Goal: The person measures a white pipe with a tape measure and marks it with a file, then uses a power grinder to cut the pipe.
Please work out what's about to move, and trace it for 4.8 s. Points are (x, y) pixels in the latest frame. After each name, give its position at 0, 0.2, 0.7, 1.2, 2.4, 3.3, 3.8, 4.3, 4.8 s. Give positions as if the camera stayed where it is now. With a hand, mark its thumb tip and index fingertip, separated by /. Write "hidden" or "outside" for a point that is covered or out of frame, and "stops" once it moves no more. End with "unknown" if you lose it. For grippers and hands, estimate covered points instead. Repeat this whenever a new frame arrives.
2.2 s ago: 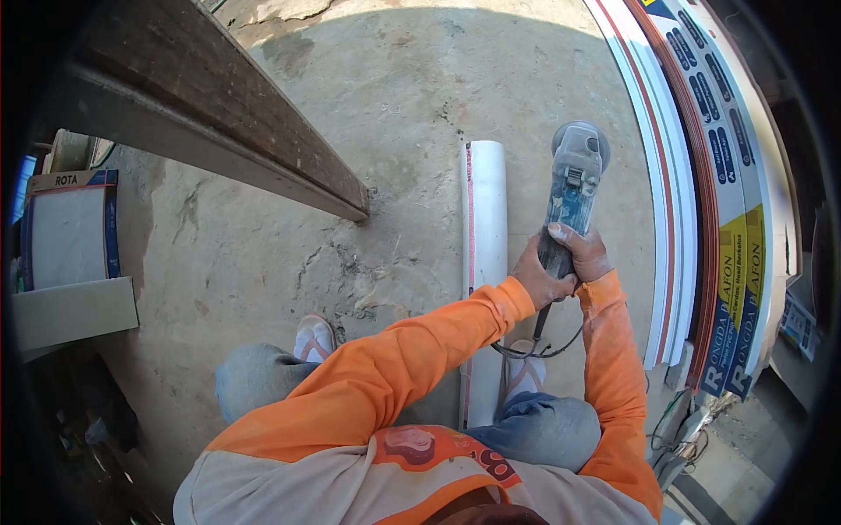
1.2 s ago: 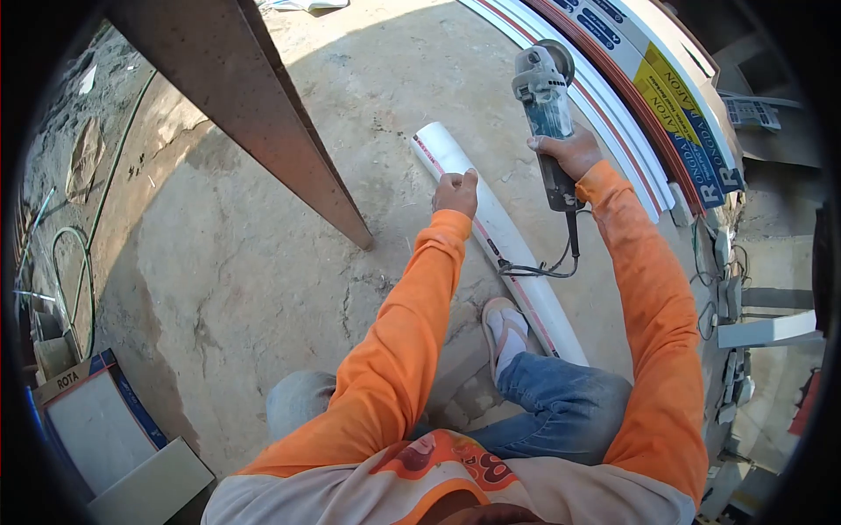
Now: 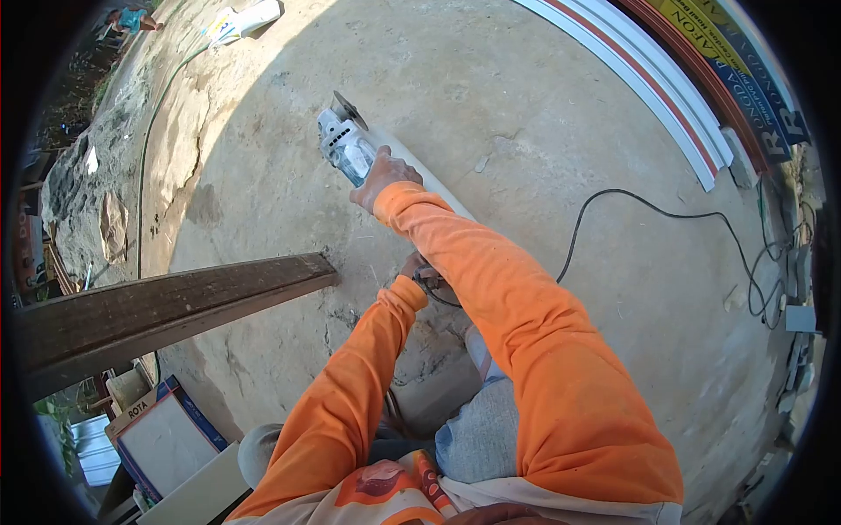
angle grinder with black cord: (355, 157) (353, 159) (353, 158) (352, 157) (381, 135) (392, 100) (404, 104) (423, 110) (395, 144)
white PVC pipe with red stripe: (456, 214) (460, 216) (462, 217) (461, 214) (430, 317) stops
left hand: (427, 245)/(439, 239) (428, 244)/(439, 237) (432, 244)/(441, 237) (434, 243)/(441, 236) (420, 231)/(462, 202) (461, 210)/(390, 145) (462, 221)/(380, 161) (467, 229)/(397, 147) (438, 251)/(430, 198)
right hand: (360, 193)/(387, 159) (360, 193)/(386, 159) (361, 193)/(384, 161) (361, 193)/(385, 161) (380, 159)/(365, 152) (366, 142)/(383, 112) (391, 110)/(391, 105) (401, 112)/(409, 100) (372, 144)/(366, 141)

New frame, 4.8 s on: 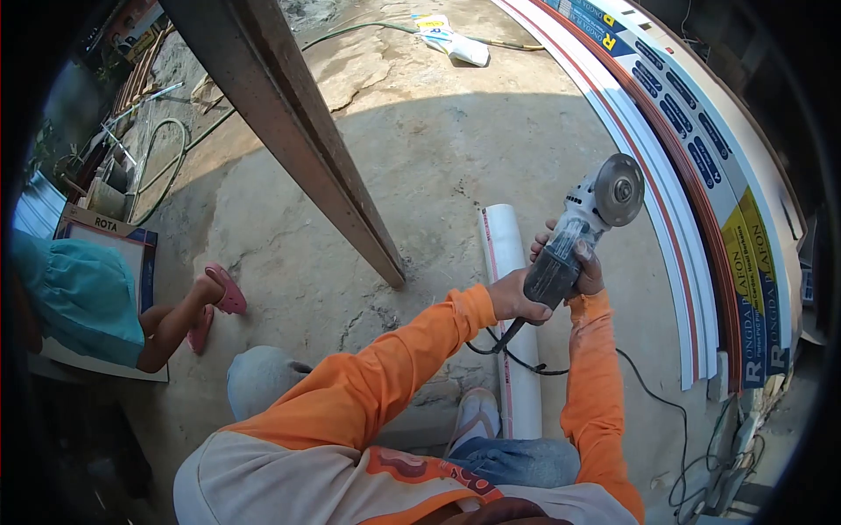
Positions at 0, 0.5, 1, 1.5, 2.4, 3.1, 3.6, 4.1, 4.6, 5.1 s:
angle grinder with black cord: (572, 240) (563, 237) (551, 243) (553, 242) (529, 220) (517, 201) (616, 258) (714, 221) (780, 175) (622, 285)
left hand: (551, 310)/(554, 281) (567, 308)/(542, 277) (561, 311)/(545, 285) (564, 308)/(554, 283) (520, 284)/(540, 286) (480, 271)/(542, 267) (571, 308)/(608, 309) (714, 267)/(702, 235) (768, 201)/(753, 179) (639, 322)/(629, 304)
right hand: (572, 233)/(554, 225) (546, 234)/(555, 234) (538, 240)/(540, 247) (539, 238)/(544, 242) (522, 325)/(506, 320) (632, 306)/(619, 334) (620, 252)/(596, 226) (734, 240)/(701, 210) (697, 378)/(696, 369) (730, 380)/(737, 351)

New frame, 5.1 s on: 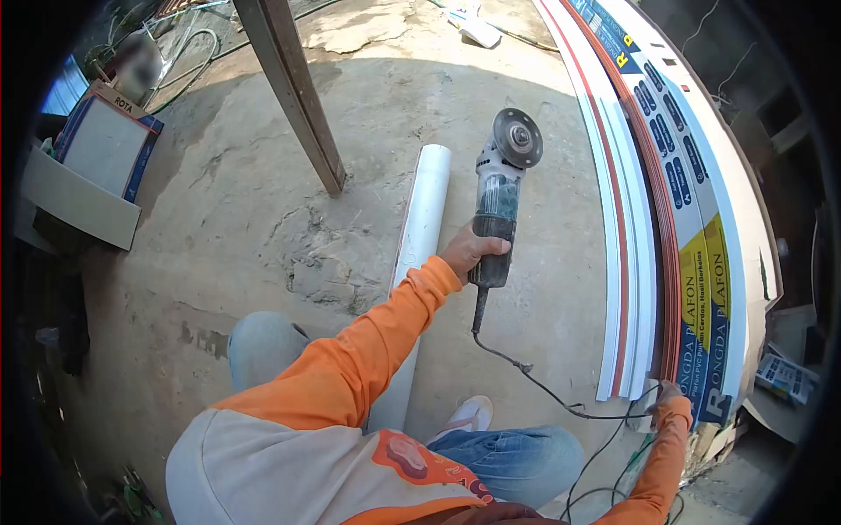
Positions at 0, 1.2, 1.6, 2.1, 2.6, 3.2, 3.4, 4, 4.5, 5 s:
angle grinder with black cord: (498, 199) (411, 152) (465, 169) (477, 204) (478, 219) (489, 195) (488, 186) (480, 178) (475, 181) (472, 179)
left hand: (510, 239)/(510, 228) (395, 192)/(433, 188) (467, 219)/(466, 206) (481, 257)/(469, 229) (487, 273)/(474, 250) (493, 244)/(486, 239) (489, 239)/(477, 232) (455, 237)/(418, 213) (424, 349)/(386, 315) (423, 349)/(386, 315)
right hand: (650, 398)/(665, 371) (425, 118)/(410, 146) (485, 147)/(467, 159) (497, 188)/(477, 190) (499, 200)/(481, 207) (484, 187)/(477, 191) (473, 184)/(476, 188) (467, 177)/(474, 180) (463, 180)/(470, 187) (461, 177)/(469, 185)

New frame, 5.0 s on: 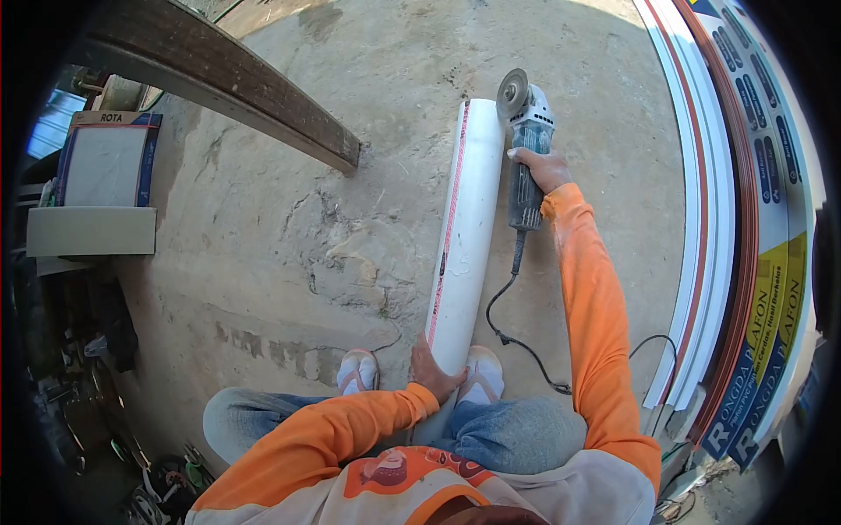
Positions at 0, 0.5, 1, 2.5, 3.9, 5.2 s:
angle grinder with black cord: (530, 150) (529, 150) (528, 152) (525, 168) (524, 191) (525, 207)
right hand: (514, 151)/(525, 156) (513, 151)/(524, 156) (512, 152)/(526, 159) (508, 167)/(522, 173) (508, 191)/(517, 196) (508, 210)/(516, 212)

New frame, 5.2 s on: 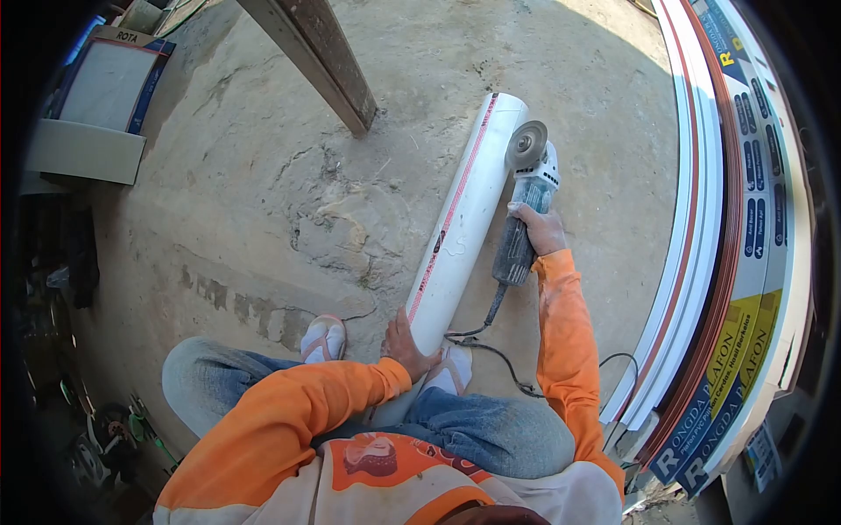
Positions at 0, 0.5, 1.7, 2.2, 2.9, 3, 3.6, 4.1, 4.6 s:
angle grinder with black cord: (530, 203) (526, 207) (522, 226) (551, 213) (563, 149) (557, 132) (550, 114) (548, 118) (547, 122)
white PVC pipe with red stripe: (452, 260) (451, 261) (451, 262) (454, 261) (470, 206) (471, 203) (476, 189) (477, 191) (476, 196)
left hand: (438, 348)/(399, 303) (436, 348)/(399, 303) (436, 350)/(398, 302) (438, 352)/(398, 302) (447, 330)/(407, 282) stops
right hand: (514, 202)/(518, 207) (512, 205)/(514, 211) (507, 225)/(510, 224) (536, 211)/(538, 207) (548, 144)/(551, 154) (543, 127)/(548, 141) (536, 109)/(542, 122) (534, 113)/(544, 126) (532, 115)/(542, 131)

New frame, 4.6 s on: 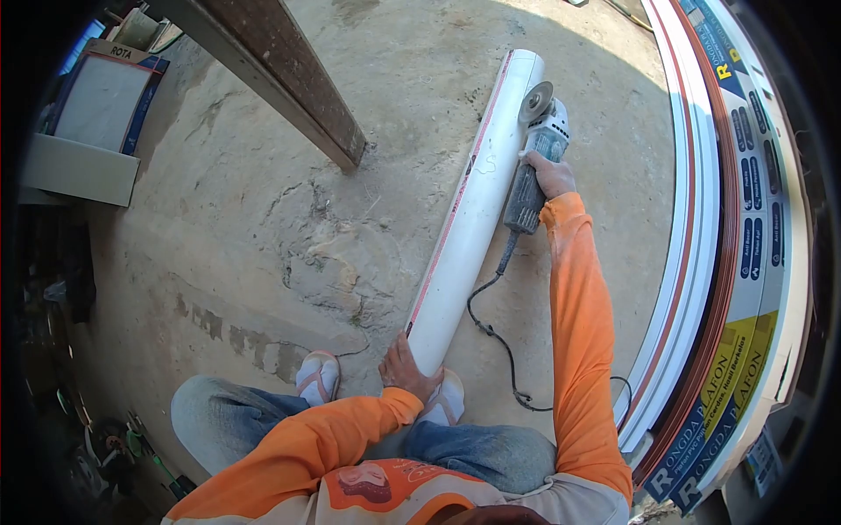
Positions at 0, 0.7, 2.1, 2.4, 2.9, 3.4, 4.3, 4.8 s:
angle grinder with black cord: (540, 157) (537, 167) (530, 192) (528, 200) (526, 212) (524, 220) (518, 234) (514, 244)
white PVC pipe with red stripe: (467, 236) (465, 239) (461, 247) (461, 250) stops
right hand: (525, 152)/(535, 166) (522, 162)/(530, 176) (513, 189)/(521, 199) (512, 197)/(519, 205) (508, 211)/(513, 219) (506, 219)/(511, 224) (500, 234)/(503, 239) (498, 243)/(500, 246)

